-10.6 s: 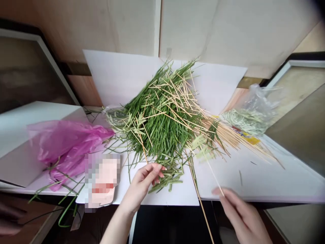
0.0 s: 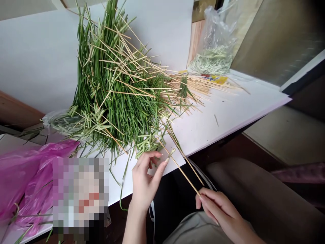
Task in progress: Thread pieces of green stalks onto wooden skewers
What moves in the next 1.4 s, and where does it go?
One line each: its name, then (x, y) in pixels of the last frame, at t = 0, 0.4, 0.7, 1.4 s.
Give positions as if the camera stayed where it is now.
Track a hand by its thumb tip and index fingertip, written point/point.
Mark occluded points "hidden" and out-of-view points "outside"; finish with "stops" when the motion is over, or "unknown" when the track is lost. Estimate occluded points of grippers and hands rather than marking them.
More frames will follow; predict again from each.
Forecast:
left hand: (164, 162)/(163, 161) (178, 198)/(180, 193) (178, 190)/(180, 189) (185, 198)/(183, 191)

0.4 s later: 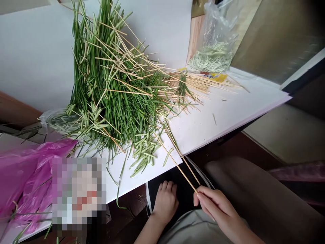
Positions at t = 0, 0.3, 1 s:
left hand: (175, 196)/(177, 191) (176, 187)/(177, 186) (182, 195)/(180, 188)

